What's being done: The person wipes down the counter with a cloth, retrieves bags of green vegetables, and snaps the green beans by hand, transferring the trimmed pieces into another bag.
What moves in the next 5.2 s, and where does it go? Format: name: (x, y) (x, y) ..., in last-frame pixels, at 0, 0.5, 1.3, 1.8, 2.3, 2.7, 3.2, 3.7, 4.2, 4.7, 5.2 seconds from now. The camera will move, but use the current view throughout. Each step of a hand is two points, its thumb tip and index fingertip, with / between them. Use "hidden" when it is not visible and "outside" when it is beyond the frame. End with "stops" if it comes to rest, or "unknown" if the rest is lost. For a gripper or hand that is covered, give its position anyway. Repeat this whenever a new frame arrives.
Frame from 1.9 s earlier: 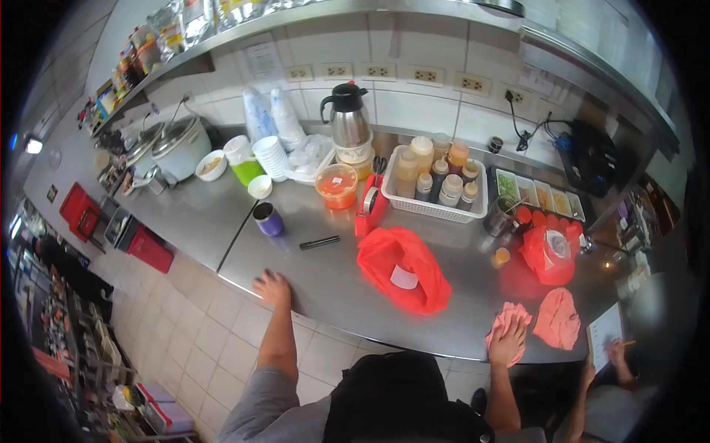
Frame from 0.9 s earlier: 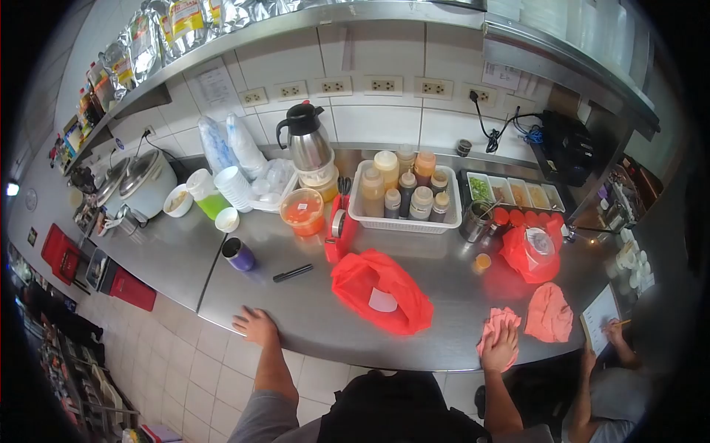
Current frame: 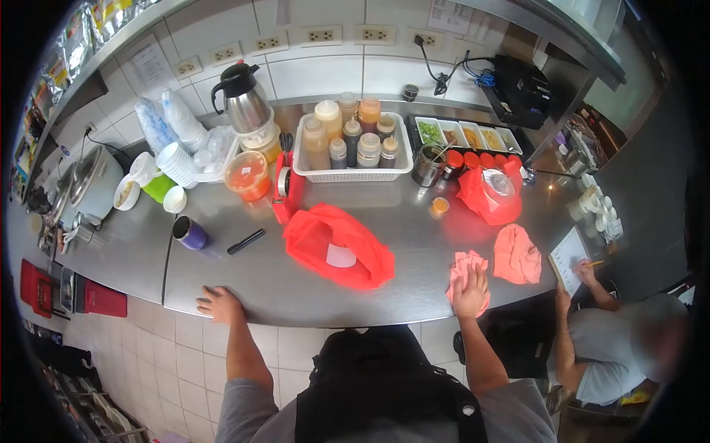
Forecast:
pink cleaning cloth: (467, 280) (468, 281) (408, 272) (406, 302) (367, 287) (328, 316) (299, 265) (255, 281) (205, 295) (154, 250) (118, 277)
red plastic bag with white label: (338, 247) (338, 247) (338, 247) (388, 223) (395, 222) stops
left hand: (216, 288)/(203, 289) (215, 288)/(202, 287) (276, 287)/(258, 273) (381, 243)/(366, 224) (315, 341)/(316, 334) (305, 338)/(308, 330) (328, 402)/(326, 402) (308, 425)/(306, 423) (256, 424)/(256, 421) (232, 414)/(233, 413) (188, 381)/(190, 380)
right hand: (459, 279)/(470, 266) (459, 279)/(471, 265) (387, 275)/(399, 253) (399, 306)/(405, 285) (359, 299)/(353, 281) (332, 319)/(318, 300) (290, 279)/(279, 256) (244, 285)/(236, 267) (198, 307)/(192, 283) (148, 259)/(146, 240) (116, 290)/(107, 281)

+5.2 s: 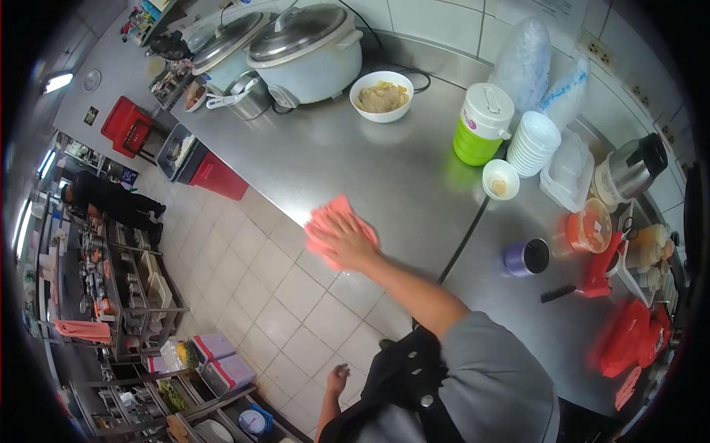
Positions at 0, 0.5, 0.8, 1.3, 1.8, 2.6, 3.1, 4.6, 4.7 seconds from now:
pink cleaning cloth: (339, 231) (399, 168) (317, 205) (364, 144) (323, 115) (290, 123) (209, 149) (396, 167) (399, 163)
white bowl of food: (382, 96) (382, 96) (382, 96) (382, 96) (382, 96) (382, 96) (382, 96) (439, 100) (446, 97)
left hand: (347, 369)/(346, 364) (307, 357)/(308, 355) (258, 289)/(262, 286) (251, 197)/(255, 197) (262, 113)/(265, 106) (258, 99)/(258, 96) (236, 113)/(242, 107) (402, 84)/(411, 95) (407, 85)/(412, 94)
right hand: (324, 249)/(312, 228) (382, 167)/(396, 147) (306, 217)/(305, 189) (344, 142)/(365, 127) (311, 116)/(323, 102) (274, 116)/(282, 106) (208, 156)/(206, 158) (379, 165)/(397, 151) (384, 161)/(402, 147)

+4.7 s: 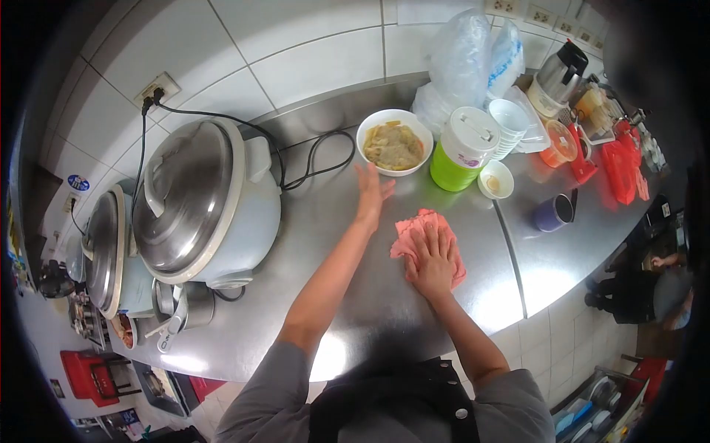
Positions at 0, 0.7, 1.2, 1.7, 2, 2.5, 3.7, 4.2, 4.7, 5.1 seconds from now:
pink cleaning cloth: (427, 247) (318, 185) (321, 378) (344, 360) (300, 294) (220, 381) (424, 325) (521, 265) (562, 288) (547, 299)
left hand: (369, 165)/(362, 167) (315, 364)/(311, 355) (306, 421)/(306, 417) (290, 438)/(289, 435) (279, 439)/(277, 435) outside/(271, 439) (370, 399)/(377, 400) (425, 360)/(432, 361) (449, 356)/(456, 357) (451, 340)/(457, 329)
right hand: (410, 257)/(416, 231) (304, 200)/(301, 189) (322, 389)/(303, 387) (350, 359)/(355, 340) (290, 292)/(284, 272) (220, 394)/(206, 383) (402, 338)/(411, 317) (509, 272)/(520, 253) (556, 288)/(570, 286) (539, 303)/(559, 297)

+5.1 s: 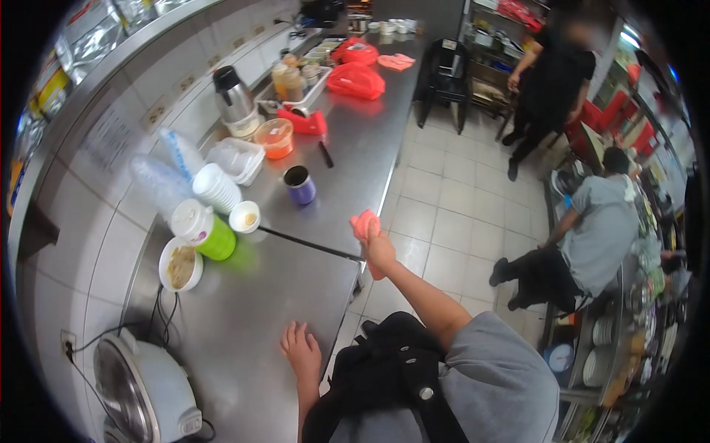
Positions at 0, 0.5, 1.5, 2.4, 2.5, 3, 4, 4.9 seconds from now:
pink cleaning cloth: (365, 230) (375, 235) (338, 139) (309, 276) (316, 281) (305, 304) (276, 315) (315, 300)
left hand: (310, 336)/(306, 326) (329, 332)/(304, 317) (336, 315)/(303, 318) (308, 267)/(316, 259) (319, 276)/(317, 261) (289, 300)/(309, 282) (291, 304)/(272, 292) unknown
right hand: (362, 240)/(373, 218) (365, 228)/(365, 224) (323, 140)/(323, 133) (307, 259)/(300, 258) (296, 272)/(283, 272) (309, 301)/(291, 314) (342, 283)/(344, 252) (345, 278)/(339, 256)

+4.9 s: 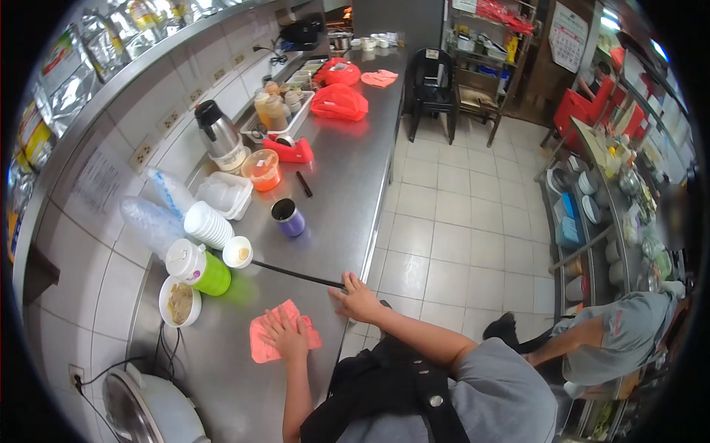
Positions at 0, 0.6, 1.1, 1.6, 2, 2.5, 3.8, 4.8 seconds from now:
clear plastic bag of green vegetables: hidden (654, 236) (654, 236) (654, 236) (654, 236) (654, 236) (661, 227) (620, 153)
green bag of long beans: hidden (663, 264) (663, 264) (663, 264) (663, 264) (663, 264) (663, 270) (640, 195)
right hand: (340, 308)/(332, 287) (463, 332)/(462, 334) (510, 337)/(508, 338) (537, 293)/(533, 292) (614, 235)/(610, 239) (660, 250)/(657, 252) (672, 269)/(670, 273) (657, 187)/(652, 186)

